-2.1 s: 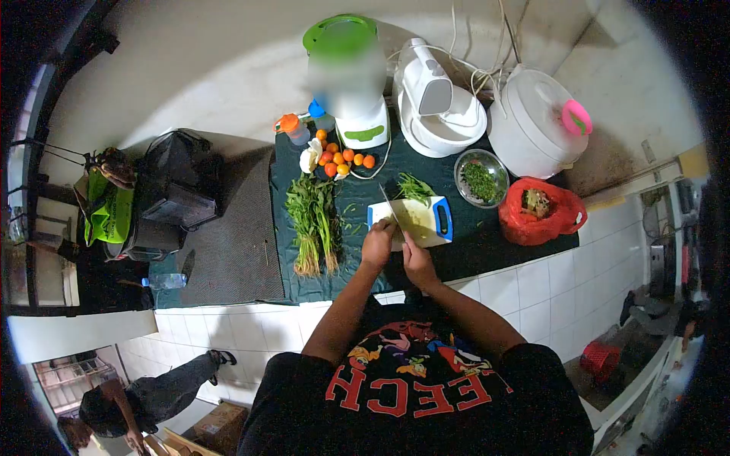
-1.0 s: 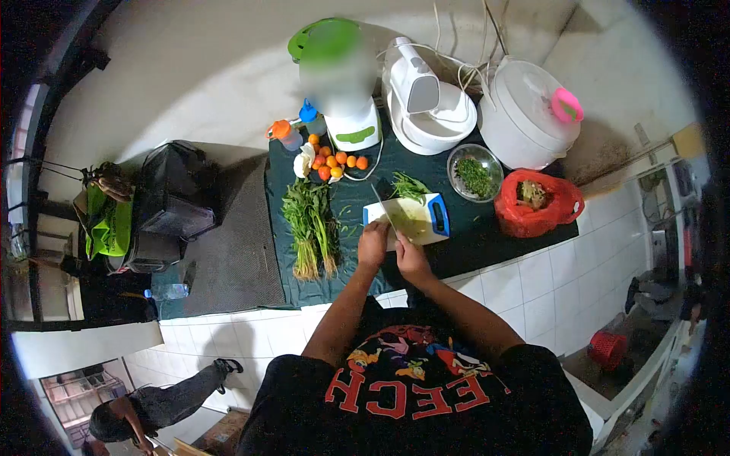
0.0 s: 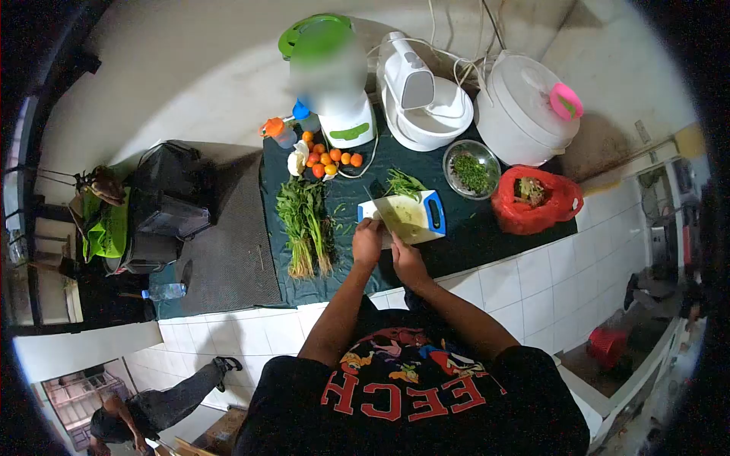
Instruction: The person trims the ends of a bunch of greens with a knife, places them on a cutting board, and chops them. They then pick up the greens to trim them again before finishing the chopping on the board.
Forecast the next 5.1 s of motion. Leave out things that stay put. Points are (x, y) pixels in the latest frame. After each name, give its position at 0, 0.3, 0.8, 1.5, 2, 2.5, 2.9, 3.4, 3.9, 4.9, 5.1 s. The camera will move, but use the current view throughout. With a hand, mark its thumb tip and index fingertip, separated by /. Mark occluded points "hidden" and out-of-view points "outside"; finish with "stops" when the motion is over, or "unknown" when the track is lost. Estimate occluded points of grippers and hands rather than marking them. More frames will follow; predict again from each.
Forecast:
kitchen knife with purple handle: (381, 213) (380, 212) (378, 218) (388, 217) (397, 223) (404, 230) (401, 230) (410, 249) (424, 252) (427, 255) (430, 244)
small bunch of green stems: (376, 221) (376, 221) (375, 228) hidden hidden hidden hidden hidden hidden (378, 237) (382, 240)
left hand: (382, 223)/(380, 221) (381, 224)/(379, 220) (378, 238)/(380, 229) (381, 240)/(382, 230) (393, 248)/(397, 228) (394, 241)/(399, 213) (409, 234)/(413, 219) (390, 194)/(395, 191) (406, 189)/(406, 185) (373, 230)/(374, 222) (378, 239)/(378, 227)
right hand: (393, 243)/(393, 232) (392, 240)/(394, 229) (392, 243)/(391, 232) (400, 243)/(400, 232) (414, 248)/(420, 231) (420, 251)/(424, 228) (421, 250)/(424, 230) (426, 266)/(427, 249) (441, 272)/(443, 254) (442, 263)/(442, 257) (442, 254)/(444, 248)

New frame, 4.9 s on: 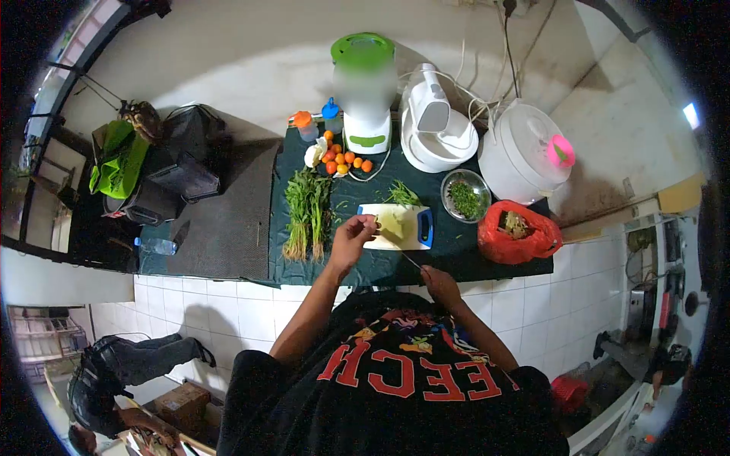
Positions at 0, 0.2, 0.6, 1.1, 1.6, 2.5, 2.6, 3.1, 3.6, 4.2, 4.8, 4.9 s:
kitchen knife with purple handle: (412, 260) (416, 250) (400, 225) (425, 231) (421, 217) (410, 215) (409, 216) (415, 218) (414, 217) (393, 218) (391, 214) (409, 212)
small bunch of green stems: (375, 229) (379, 231) (373, 230) (407, 244) (403, 243) (403, 232) (400, 230) (408, 239) (412, 244) (402, 250) (371, 216) (371, 211)
left hand: (373, 222)/(374, 216) (376, 228)/(377, 220) (361, 230)/(371, 220) (394, 241)/(402, 234) (394, 240)/(402, 235) (400, 237)/(405, 220) (399, 238)/(405, 217) (402, 242)/(410, 218) (402, 239)/(410, 221) (395, 247)/(407, 221) (368, 219)/(375, 206) (364, 209)/(368, 201)
right hand: (424, 269)/(424, 264) (425, 261)/(428, 256) (420, 264)/(413, 254) (438, 270)/(418, 249) (433, 259)/(407, 255) (425, 256)/(409, 238) (425, 256)/(408, 237) (427, 260)/(413, 236) (427, 257)/(410, 242) (409, 261)/(401, 237) (404, 253)/(409, 228) (417, 253)/(421, 228)

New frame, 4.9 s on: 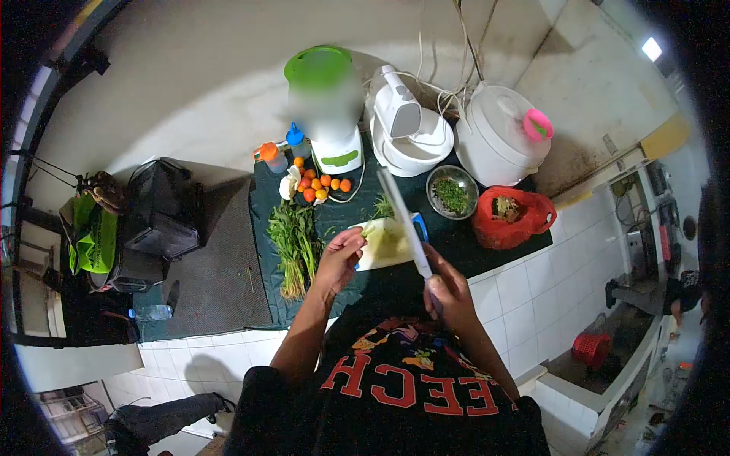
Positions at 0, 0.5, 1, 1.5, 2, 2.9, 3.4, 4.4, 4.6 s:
kitchen knife with purple handle: (409, 233) (439, 246) (410, 272) (389, 251) (395, 257) (390, 256) (385, 249) (383, 244) (388, 235)
small bunch of green stems: (365, 236) (368, 217) (364, 245) (364, 243) (373, 244) (377, 237) stops
left hand: (358, 236)/(359, 226) (366, 216)/(359, 211) (365, 247)/(365, 244) (368, 249)/(367, 245) (370, 253)/(373, 248) (376, 247)/(378, 239) stops
right hand: (429, 275)/(425, 245) (449, 287)/(457, 265) (429, 290)/(429, 286) (401, 267)/(404, 269) (407, 282)/(410, 280) (399, 282)/(403, 281) (394, 272)/(396, 273) (392, 272)/(394, 255) (394, 264)/(396, 246)

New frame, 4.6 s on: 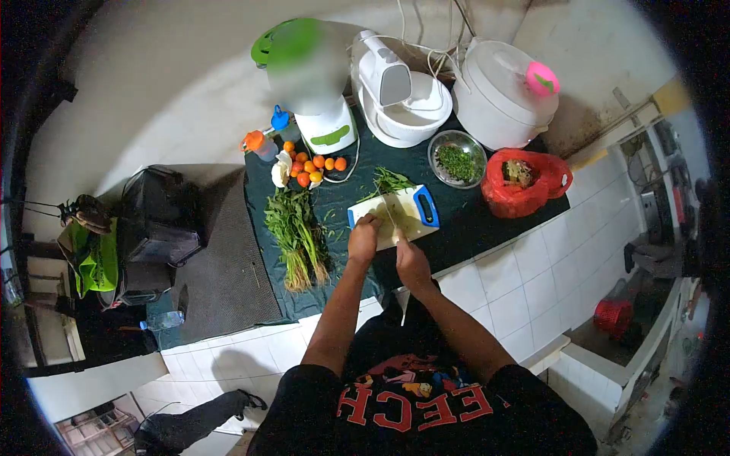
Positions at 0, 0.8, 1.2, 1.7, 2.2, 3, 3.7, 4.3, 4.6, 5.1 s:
right hand: (400, 243)/(401, 224) (395, 244)/(398, 225) (394, 244)/(398, 224) (392, 240)/(393, 223) (390, 241)/(392, 225) (386, 239)/(389, 224) (386, 243)/(388, 229) (385, 239)/(386, 223) (386, 239)/(389, 226) (381, 242)/(385, 231)

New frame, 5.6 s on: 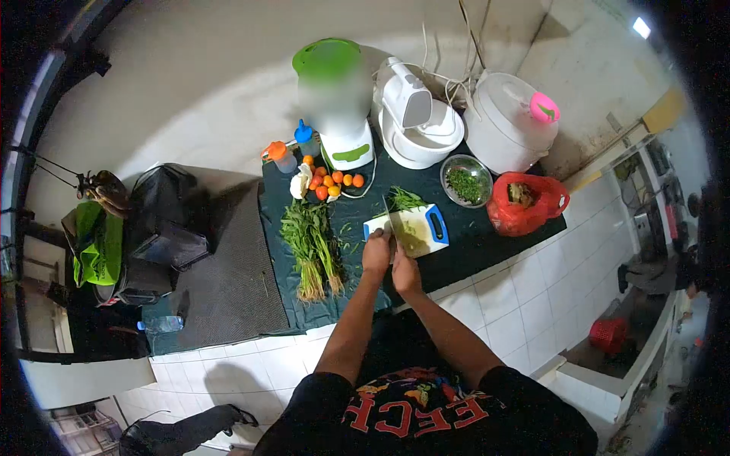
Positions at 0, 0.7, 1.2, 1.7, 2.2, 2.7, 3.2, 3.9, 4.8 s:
kitchen knife with purple handle: (390, 223) (391, 225) (389, 224) (389, 225) (386, 224) (387, 227) (385, 227) (413, 226) (429, 243)
left hand: (389, 236)/(390, 234) (389, 236)/(389, 234) (388, 234)/(387, 235) (390, 243)/(388, 239) (387, 248)/(388, 239) (386, 250)/(388, 244) (386, 257)/(391, 239) (395, 234)/(392, 230) (381, 208)/(381, 207)
right hand: (395, 250)/(399, 236) (395, 247)/(398, 232) (393, 246)/(396, 231) (395, 249)/(398, 235) (393, 248)/(396, 234) (394, 247)/(396, 235) (398, 248)/(398, 236) (421, 252)/(421, 240) (454, 265)/(449, 256)

